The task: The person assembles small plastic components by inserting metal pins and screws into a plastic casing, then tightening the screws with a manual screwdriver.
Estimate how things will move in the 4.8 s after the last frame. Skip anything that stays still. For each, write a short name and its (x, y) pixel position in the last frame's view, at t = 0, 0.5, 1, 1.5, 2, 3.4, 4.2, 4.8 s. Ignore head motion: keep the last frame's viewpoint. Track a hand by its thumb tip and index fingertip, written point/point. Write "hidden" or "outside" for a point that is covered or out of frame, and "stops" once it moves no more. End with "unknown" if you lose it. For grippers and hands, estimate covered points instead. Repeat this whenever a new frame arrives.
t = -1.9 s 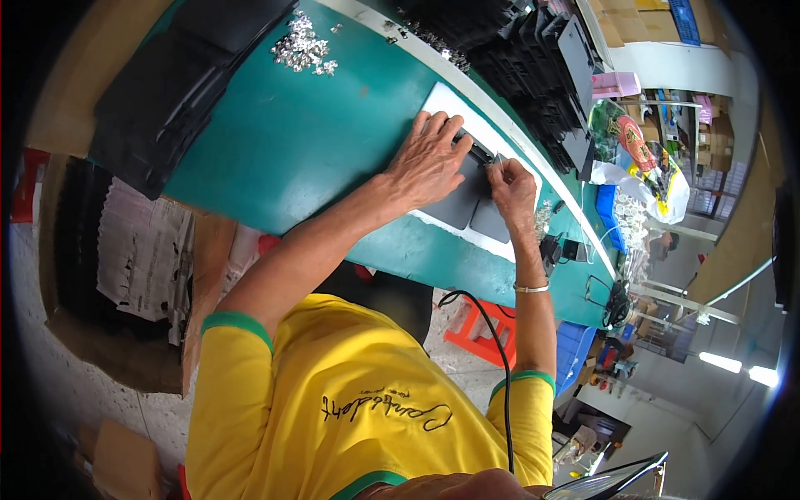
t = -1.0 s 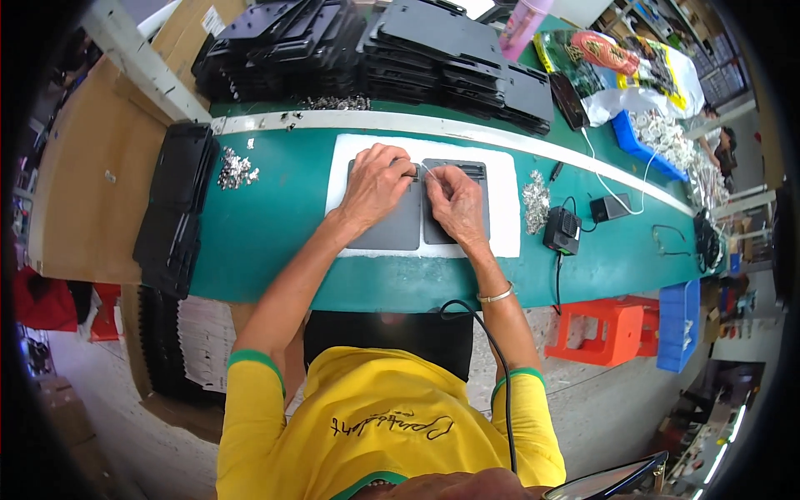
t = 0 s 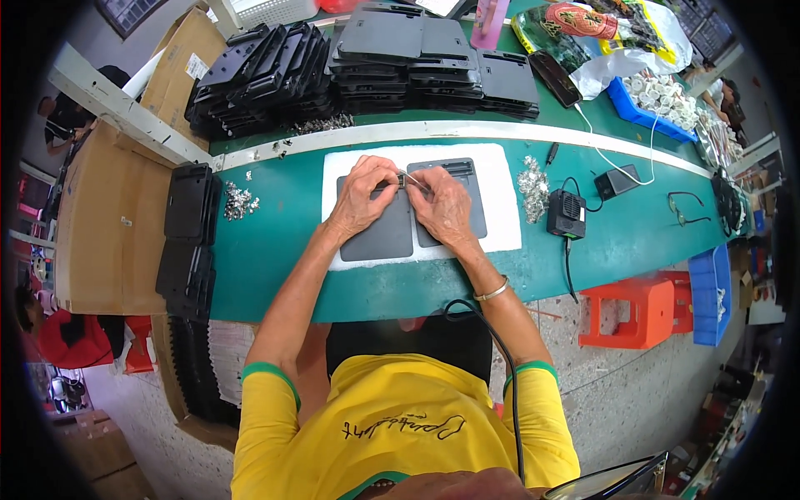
thin metal screwdriver: (415, 181) (413, 179) (412, 179) (425, 164) (417, 173) (538, 152) (460, 161) (408, 181)
left hand: (392, 187)/(391, 182) (393, 185)/(393, 182) (393, 189)/(394, 183) (401, 177)/(398, 170) (405, 172)/(401, 169) (348, 191)/(342, 177) (381, 199)/(387, 181) (379, 202)/(379, 190)
right hand: (411, 187)/(415, 180) (411, 184)/(416, 179) (410, 182)/(417, 179) (419, 168)/(421, 172) (424, 182)/(422, 179) (537, 158)/(541, 159) (438, 179)/(440, 170) (392, 192)/(392, 190)

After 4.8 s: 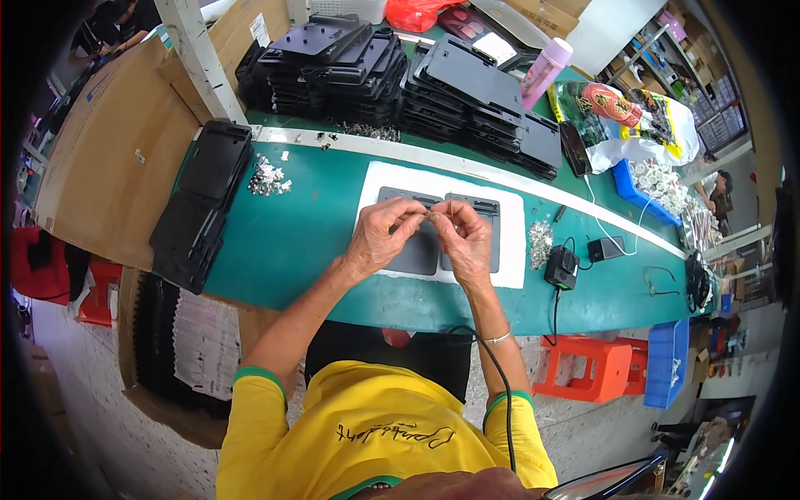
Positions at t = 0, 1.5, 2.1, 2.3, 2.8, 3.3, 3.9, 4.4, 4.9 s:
thin metal screwdriver: (450, 207) (422, 198) (418, 197) (418, 202) (415, 204) (416, 197) (418, 196) (428, 192) (419, 196)
left hand: (418, 219)/(422, 208) (384, 202)/(382, 185) unknown
right hand: (433, 213)/(433, 212) (424, 203)/(427, 199) (430, 206)/(429, 204) (429, 206)/(429, 203) (422, 206)/(425, 203) (424, 204)/(421, 197) (423, 203)/(422, 193) (438, 201)/(436, 199) (430, 210)/(434, 211)

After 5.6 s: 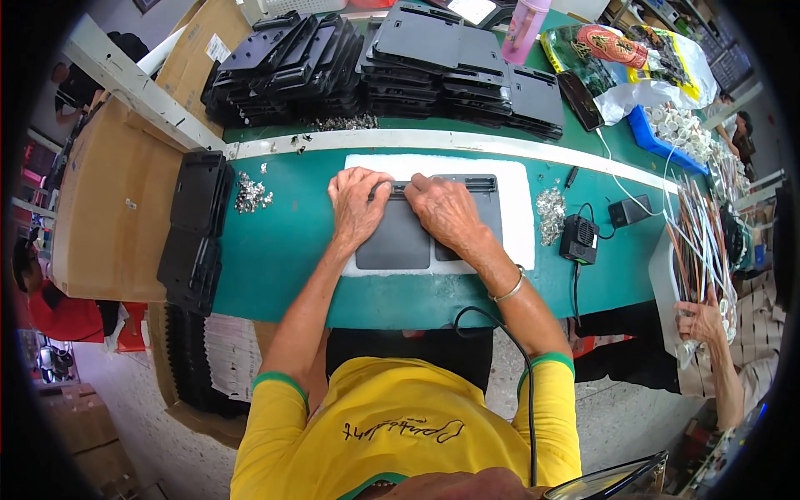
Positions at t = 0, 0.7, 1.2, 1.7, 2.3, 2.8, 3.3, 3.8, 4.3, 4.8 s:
dark gray plastic casing: (394, 226) (394, 226) (394, 226) (394, 226) (394, 226) (394, 226) (394, 226) (394, 226) (382, 205) (392, 219)
thin metal screwdriver: (401, 182) (414, 190) (423, 196) (408, 193) (406, 191) (424, 197) (442, 204) (460, 211) (429, 215) (434, 187)
left hand: (387, 188)/(390, 183) (393, 187)/(400, 177) (386, 194)/(392, 181) (385, 199)/(390, 183) (385, 199)/(390, 183) (391, 201)/(396, 183) (395, 195)/(399, 182) (388, 190)/(392, 174) (359, 178)/(356, 162) (384, 189)/(379, 169)
right hand: (416, 196)/(421, 197) (405, 195)/(410, 201) (442, 204)/(439, 198) (429, 199)/(434, 200) (425, 197)/(428, 196) (417, 195)/(423, 200) (423, 189)/(428, 195) (464, 223)/(463, 220) (426, 221)/(432, 219) (444, 202)/(435, 198)

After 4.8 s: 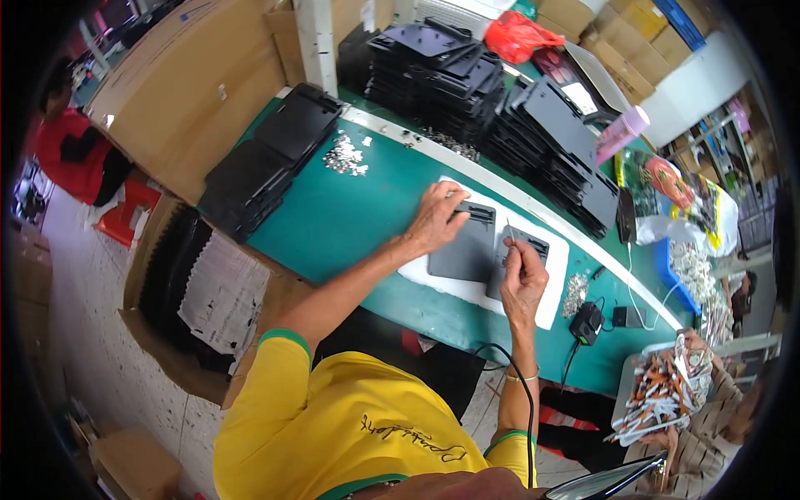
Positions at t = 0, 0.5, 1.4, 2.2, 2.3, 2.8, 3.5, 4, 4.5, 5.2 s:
thin metal screwdriver: (511, 232) (385, 137) (398, 141) (384, 150) (382, 150) (408, 150) (456, 201) (470, 192) (470, 198) (474, 205)
left hand: (461, 215)/(465, 197) (465, 235)/(467, 203) (466, 228)/(466, 205) (438, 207)/(433, 203) (437, 202)/(434, 203) (428, 181)/(435, 179) (446, 197)/(456, 186) (451, 203)/(462, 205) (453, 214)/(462, 203) (453, 218)/(466, 210)
right hand: (514, 248)/(508, 241) (384, 147)/(386, 144) (411, 150)/(406, 142) (402, 158)/(399, 156) (398, 157)/(397, 157) (423, 160)/(416, 154) (470, 214)/(460, 198) (468, 205)/(466, 204) (468, 210)/(460, 220) (464, 219)/(467, 229)

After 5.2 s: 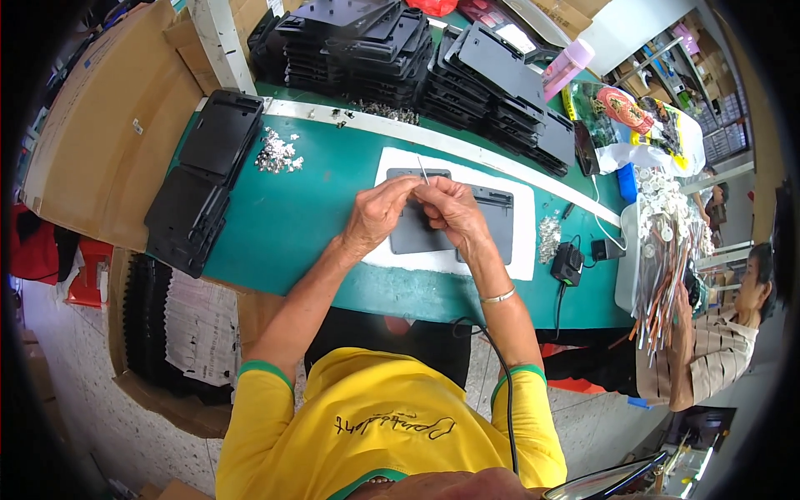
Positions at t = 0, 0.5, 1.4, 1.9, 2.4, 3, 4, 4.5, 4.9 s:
thin metal screwdriver: (424, 171) (421, 169) (413, 172) (410, 170) (407, 165) (427, 172) (399, 185) stops
left hand: (405, 190)/(417, 179) (405, 185)/(409, 178) (383, 181)/(382, 167) (387, 182)/(385, 170) (391, 183)/(389, 172) (392, 181)/(390, 171) (379, 181)/(374, 174) stops

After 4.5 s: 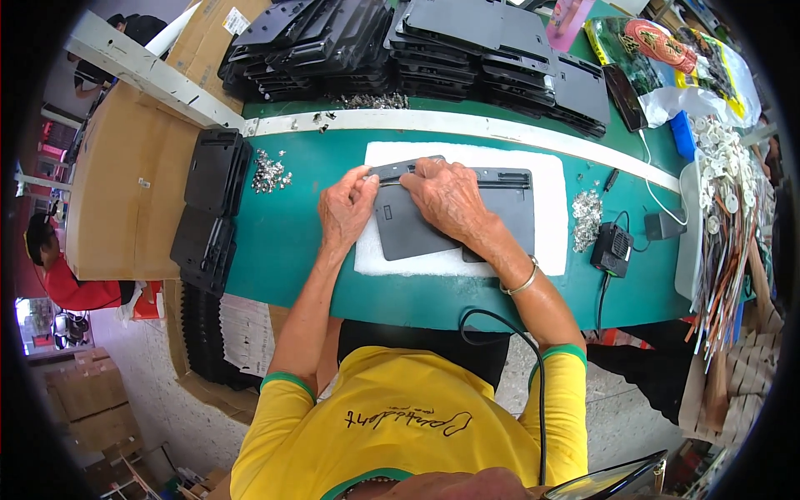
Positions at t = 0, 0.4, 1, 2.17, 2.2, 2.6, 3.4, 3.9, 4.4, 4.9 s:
right hand: (412, 186)/(414, 183) (413, 187)/(413, 183) (401, 189)/(410, 190) (420, 188)/(420, 184) (421, 188)/(420, 185) (417, 185)/(418, 182) (398, 178)/(406, 185) (419, 183)/(422, 185) stops

